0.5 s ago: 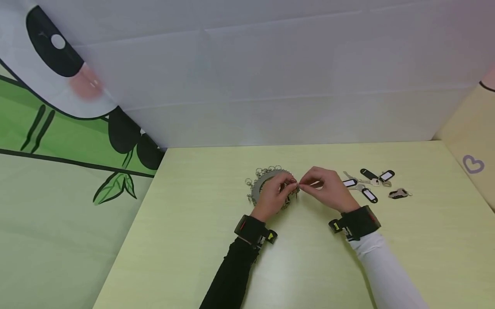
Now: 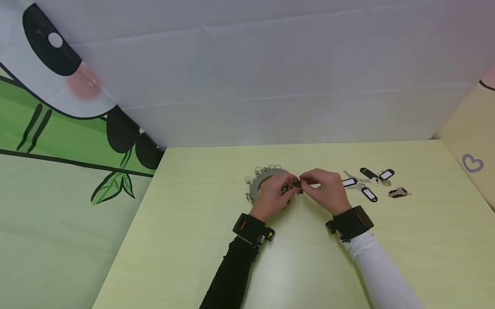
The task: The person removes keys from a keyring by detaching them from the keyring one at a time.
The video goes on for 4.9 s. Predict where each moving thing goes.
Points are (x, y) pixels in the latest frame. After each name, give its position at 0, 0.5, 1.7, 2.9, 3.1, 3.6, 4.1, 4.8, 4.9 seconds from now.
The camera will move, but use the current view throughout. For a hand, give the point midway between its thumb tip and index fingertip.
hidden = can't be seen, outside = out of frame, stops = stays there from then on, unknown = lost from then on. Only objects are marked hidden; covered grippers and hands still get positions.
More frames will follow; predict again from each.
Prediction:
key with black tag: (299, 186) (300, 183) (296, 187) (297, 187) (297, 187) (297, 187) (303, 184) (337, 169) (337, 168)
right hand: (294, 179) (294, 176) (287, 178) (288, 185) (287, 185) (289, 187) (299, 180) (332, 167) (331, 169)

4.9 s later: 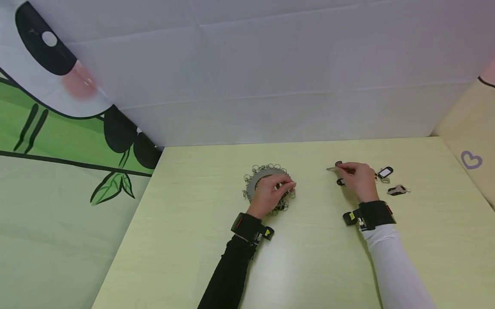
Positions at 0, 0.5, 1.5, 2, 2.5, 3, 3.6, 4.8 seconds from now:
round metal key organizer with small rings: (268, 187) (269, 187) (269, 188) (274, 185) (280, 184) (269, 180) stops
key with black tag: hidden hidden hidden hidden (296, 195) (308, 187) (307, 187) (302, 194)
left hand: (287, 185) (287, 187) (273, 197) (278, 197) (281, 190) (277, 186) (286, 188) (287, 188)
right hand: (330, 167) (329, 169) (325, 168) (302, 181) (285, 202) (291, 194) (289, 190) (288, 184)

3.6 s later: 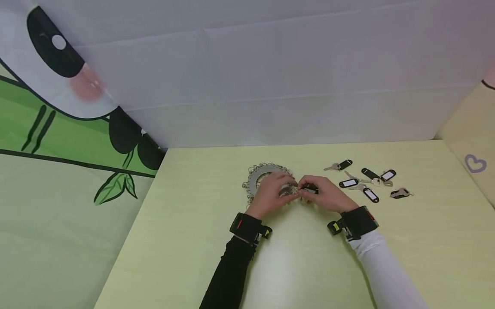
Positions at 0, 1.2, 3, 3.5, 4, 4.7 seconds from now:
key with black tag: (309, 189) (304, 195) (298, 194) stops

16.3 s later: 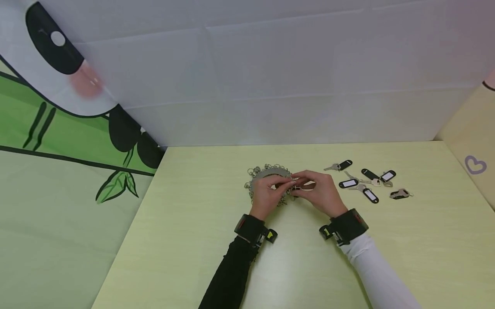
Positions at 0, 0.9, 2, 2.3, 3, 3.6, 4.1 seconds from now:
round metal key organizer with small rings: (271, 185) (272, 186) (272, 189) (271, 190) (271, 197) (283, 189) (286, 195)
key with black tag: (298, 188) (304, 184) (331, 176) (330, 177) (329, 183) stops
left hand: (286, 182) (287, 183) (290, 196) (292, 202) (263, 217) (274, 196) (280, 208)
right hand: (285, 184) (298, 176) (330, 179) (330, 178) (315, 185) (283, 205) (297, 187)

